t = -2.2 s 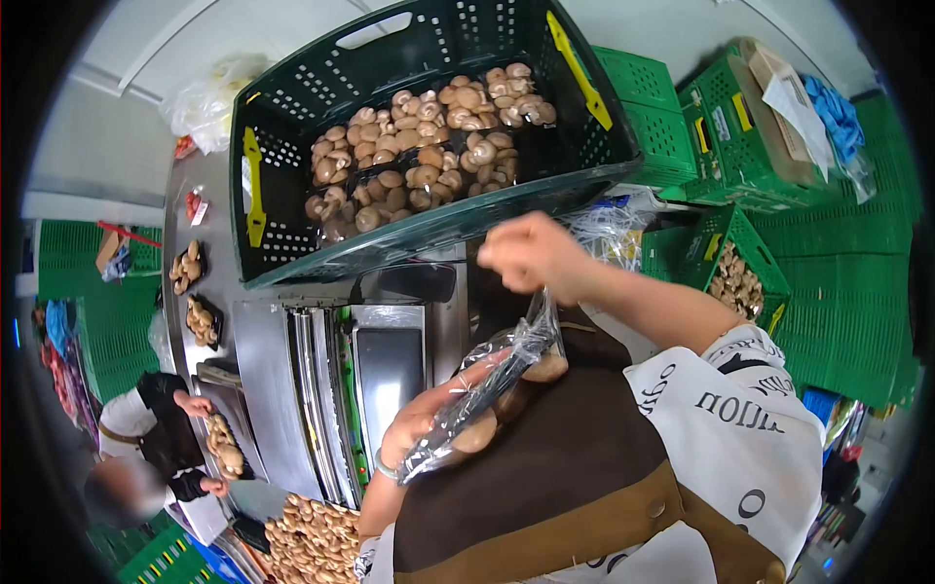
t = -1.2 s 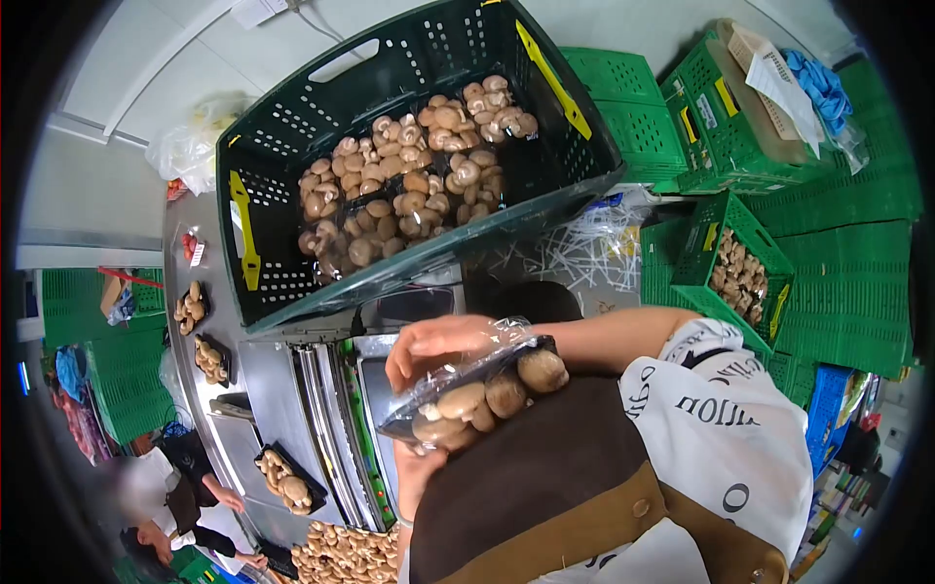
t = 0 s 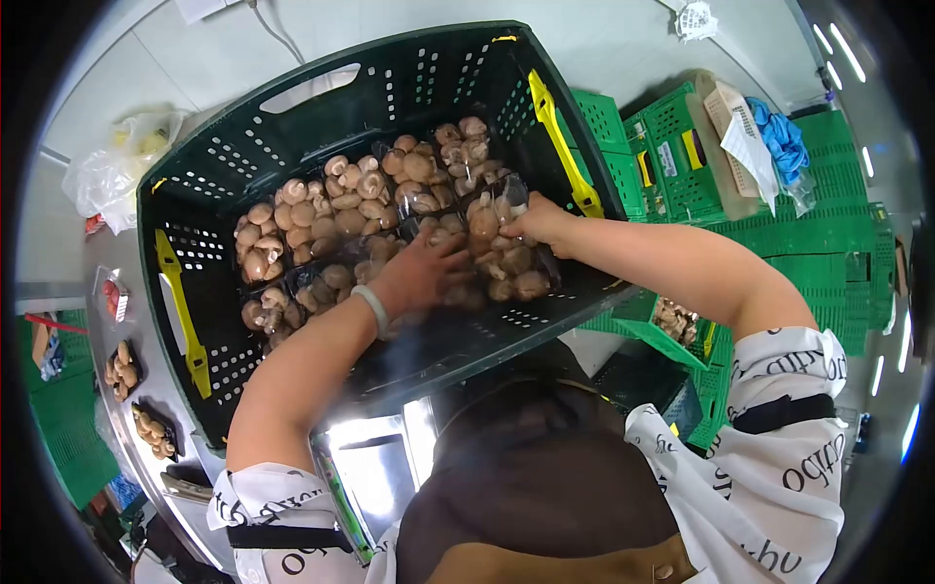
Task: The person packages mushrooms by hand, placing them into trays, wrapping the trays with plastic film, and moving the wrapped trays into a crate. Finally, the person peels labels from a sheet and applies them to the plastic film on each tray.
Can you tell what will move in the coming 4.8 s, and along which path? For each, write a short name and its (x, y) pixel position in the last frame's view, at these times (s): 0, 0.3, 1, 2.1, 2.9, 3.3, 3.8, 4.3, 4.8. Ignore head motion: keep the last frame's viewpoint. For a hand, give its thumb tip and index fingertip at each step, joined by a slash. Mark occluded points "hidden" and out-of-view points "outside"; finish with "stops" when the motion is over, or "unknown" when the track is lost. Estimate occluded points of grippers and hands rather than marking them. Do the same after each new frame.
film-wrapped black tray of mushrooms: (508, 248) (505, 244) (427, 287) (479, 290) stops
sheet of green and white labels: hidden hidden (113, 338) (90, 438) outside (364, 525) (337, 482) (322, 465) (363, 464)
short strip of green labels: hidden hidden hidden hidden hidden (227, 333) (307, 272) hidden hidden
left hand: (447, 297)/(471, 272) (450, 299)/(472, 272) (217, 263)/(214, 236) (100, 486)/(100, 487) outside (275, 564)/(295, 560) (237, 538)/(258, 535) (242, 525)/(264, 521) (263, 522)/(286, 515)
right hand: (501, 232)/(521, 206) (524, 239)/(516, 198) (425, 343)/(387, 308) (249, 461)/(171, 420) outside (219, 338)/(225, 332) (298, 272)/(296, 262) (332, 350)/(308, 326) (382, 369)/(341, 330)

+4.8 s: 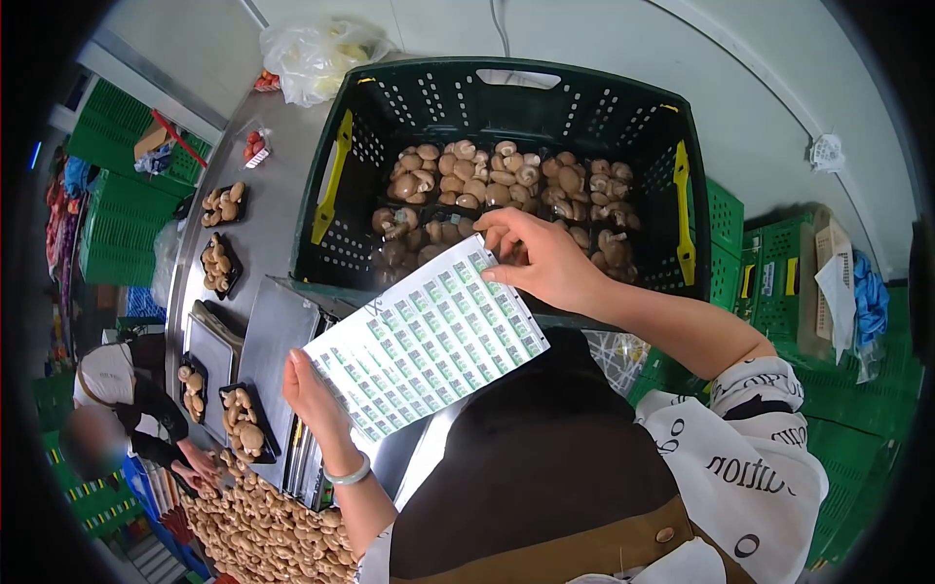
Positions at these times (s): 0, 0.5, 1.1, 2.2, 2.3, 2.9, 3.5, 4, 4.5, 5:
sheet of green and white labels: (425, 340) (426, 355) (437, 353) (450, 364) (453, 361) (453, 362) (462, 364) (467, 342) (471, 302) (432, 307)
strip of green labels: hidden hidden hidden (428, 312) (432, 309) (527, 222) (559, 204) hidden hidden hidden
left hand: (291, 351)/(315, 359) (299, 365)/(322, 368) (330, 357)/(298, 340) (415, 326)/(409, 321) (416, 327)/(410, 323) (401, 342)/(397, 342) (406, 346)/(402, 343) (407, 330)/(403, 330) (426, 273)/(417, 264) (342, 310)/(322, 282)
right hand: (491, 274)/(480, 231) (490, 293)/(475, 251) (480, 298)/(500, 296) (467, 297)/(470, 280) (466, 297)/(470, 281) (507, 215)/(510, 211) (582, 226)/(569, 208) (599, 171)/(599, 168) (483, 246)/(481, 222) (472, 265)/(489, 250)

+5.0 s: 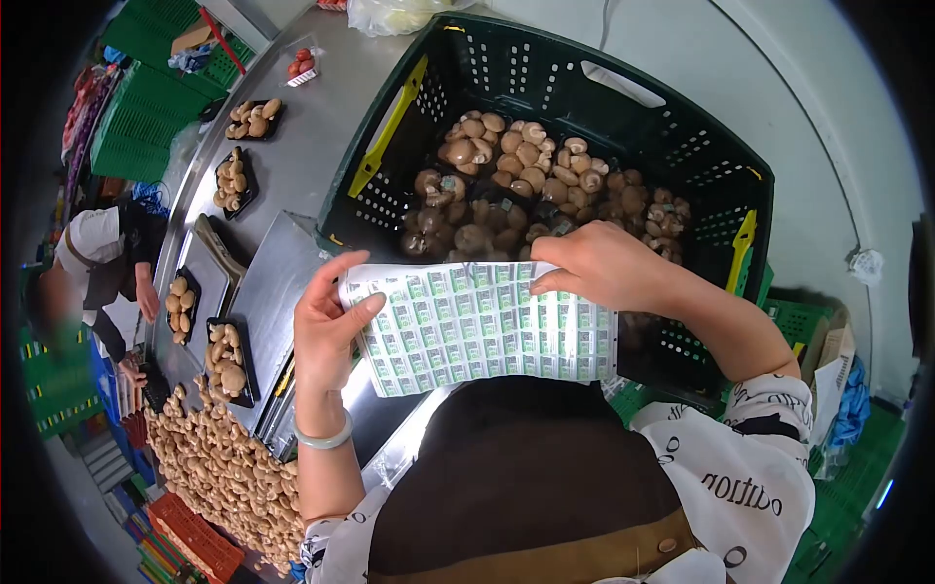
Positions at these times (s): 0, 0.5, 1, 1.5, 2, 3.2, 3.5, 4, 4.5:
sheet of green and white labels: (486, 324) (485, 346) (492, 347) (495, 351) (466, 323) (314, 186) (332, 202) stops
black tray of mushrooms: (228, 361) (228, 361) (228, 361) (228, 361) (228, 361) (228, 361) (228, 361) (229, 354) (251, 355)
strip of green labels: hidden (491, 293) (474, 290) (465, 285) (593, 147) hidden hidden hidden hidden
left hand: (379, 299)/(359, 256) (353, 299)/(358, 315) (380, 292)/(382, 291) (386, 284)/(388, 287) (344, 282)/(352, 286) (276, 221)/(278, 216) (285, 245)/(267, 241) (222, 371)/(203, 364) (240, 376)/(214, 359)
right hand: (540, 288)/(559, 274) (539, 311)/(568, 300) (483, 309)/(496, 276) (482, 293)/(494, 272) (578, 136)/(586, 138) (507, 115)/(503, 111) (470, 110)/(467, 107) (298, 190)/(289, 178) (250, 351)/(237, 320)

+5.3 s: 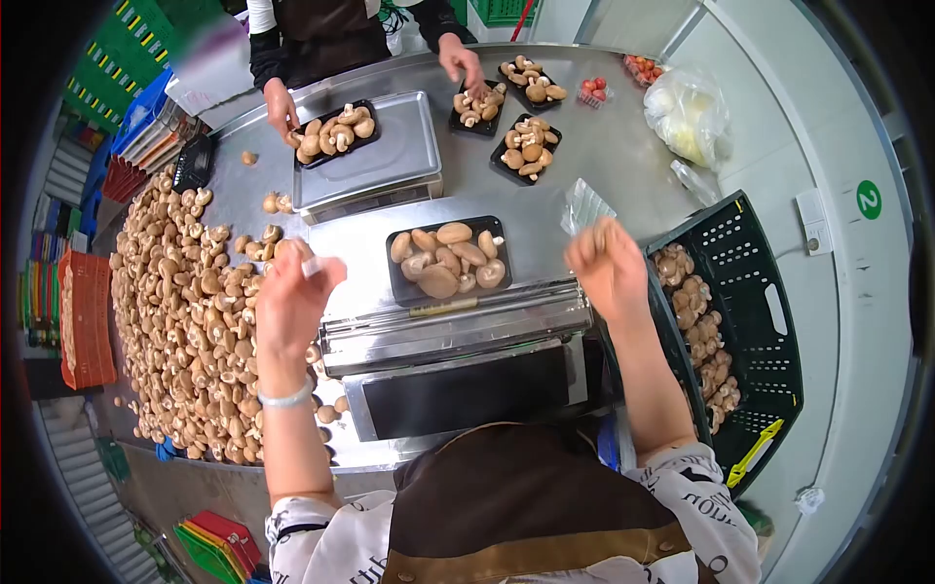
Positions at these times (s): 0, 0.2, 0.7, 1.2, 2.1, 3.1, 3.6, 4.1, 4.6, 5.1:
black tray of mushrooms: (449, 260) (449, 260) (459, 295) (484, 415) (529, 418) (774, 337) (681, 261) hidden hidden hidden
black tray of mushrooms: (333, 134) (333, 134) (333, 134) (333, 134) (333, 134) (333, 134) (333, 134) (391, 253) (422, 259) (431, 266)
left hand: (301, 250)/(311, 269) (379, 207)/(379, 216) (401, 264)/(403, 270) (419, 376)/(417, 392) (471, 382)/(488, 368) (601, 396)/(604, 394) (565, 344)/(565, 343) (388, 225)/(378, 206) (350, 221)/(357, 210) (409, 250)/(390, 222)
right hand: (602, 228)/(591, 238) (509, 190)/(510, 191) (486, 260)/(494, 257) (513, 366)/(526, 376) (581, 403)/(579, 401) (768, 317)/(755, 306) (677, 253)/(683, 258) (700, 227)/(706, 204) (452, 209)/(457, 189) (447, 238)/(453, 208)

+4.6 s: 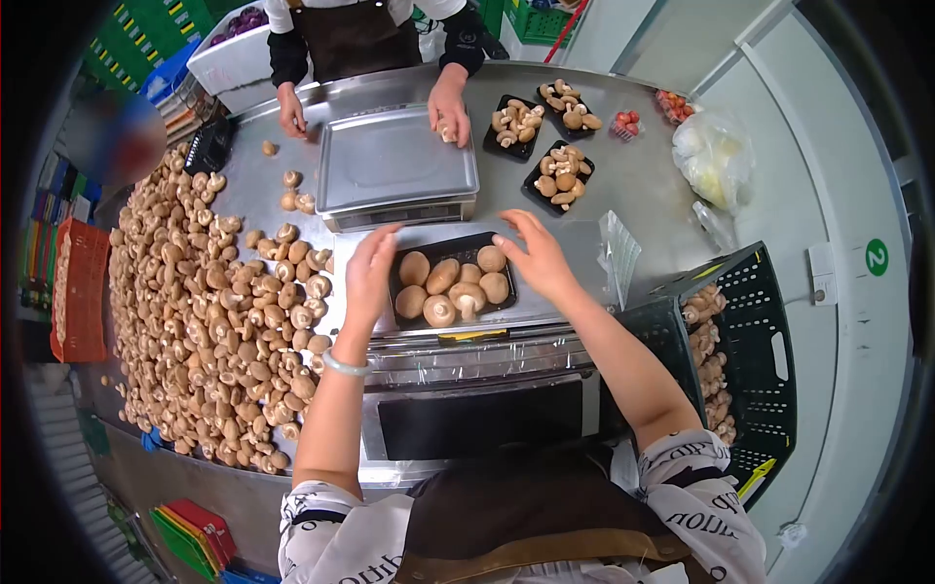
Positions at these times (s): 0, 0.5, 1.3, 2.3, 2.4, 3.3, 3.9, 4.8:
black tray of mushrooms: (451, 282) (462, 292) (479, 292) (480, 327) (483, 335) (491, 427) (530, 435) (597, 523)
left hand: (392, 240)/(397, 227) (451, 277)/(432, 245) (407, 360)/(392, 365) (432, 290)/(433, 296) (431, 298)/(431, 305) (437, 417)/(426, 409) (496, 401)/(505, 390) (641, 518)/(640, 505)
right hand: (499, 240)/(504, 218) (489, 268)/(497, 237) (561, 347)/(571, 344) (520, 282)/(520, 288) (527, 297)/(526, 294) (546, 401)/(547, 401) (593, 431)/(597, 428) (636, 554)/(649, 510)

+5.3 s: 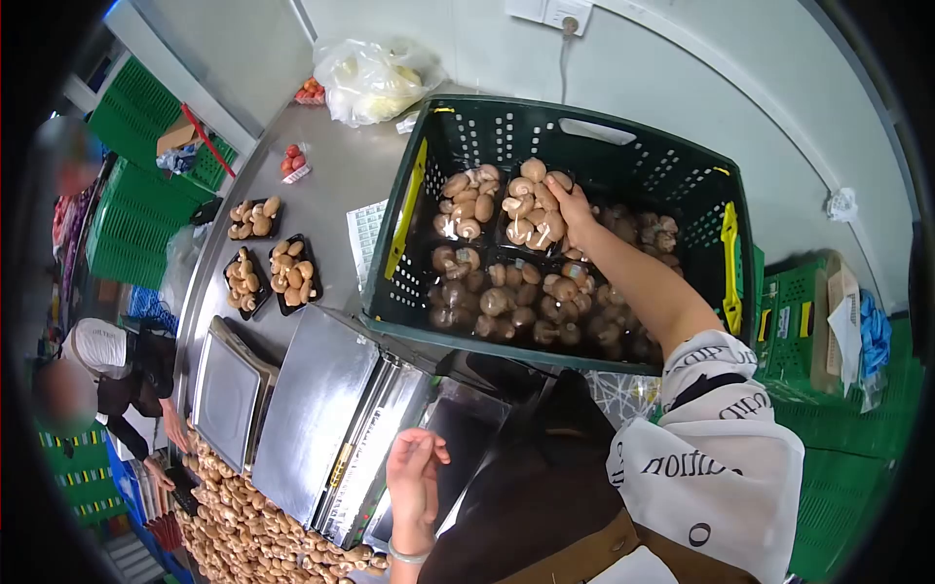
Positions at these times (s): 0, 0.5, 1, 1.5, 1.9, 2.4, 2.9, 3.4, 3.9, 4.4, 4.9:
black tray of mushrooms: (294, 273) (294, 273) (292, 275) (280, 276) (282, 387) (305, 433) stops
left hand: (427, 440)/(428, 437) (243, 363)/(248, 358) (276, 302)/(292, 317) (250, 299)/(256, 307) (245, 421)/(254, 417) (314, 485)/(296, 477) (283, 461)/(265, 457) (312, 456)/(265, 438) (311, 457)/(272, 440) (294, 456)/(268, 444) (309, 523)/(312, 529)
right hand: (548, 177)/(554, 180) (536, 162)/(540, 130) (257, 238)/(269, 223) (262, 236)/(282, 240) (268, 346)/(293, 340) (315, 399)/(322, 384) (309, 421)/(294, 385) (321, 442)/(279, 420) (312, 442)/(283, 415) (313, 432)/(288, 401) (370, 389)/(375, 374)

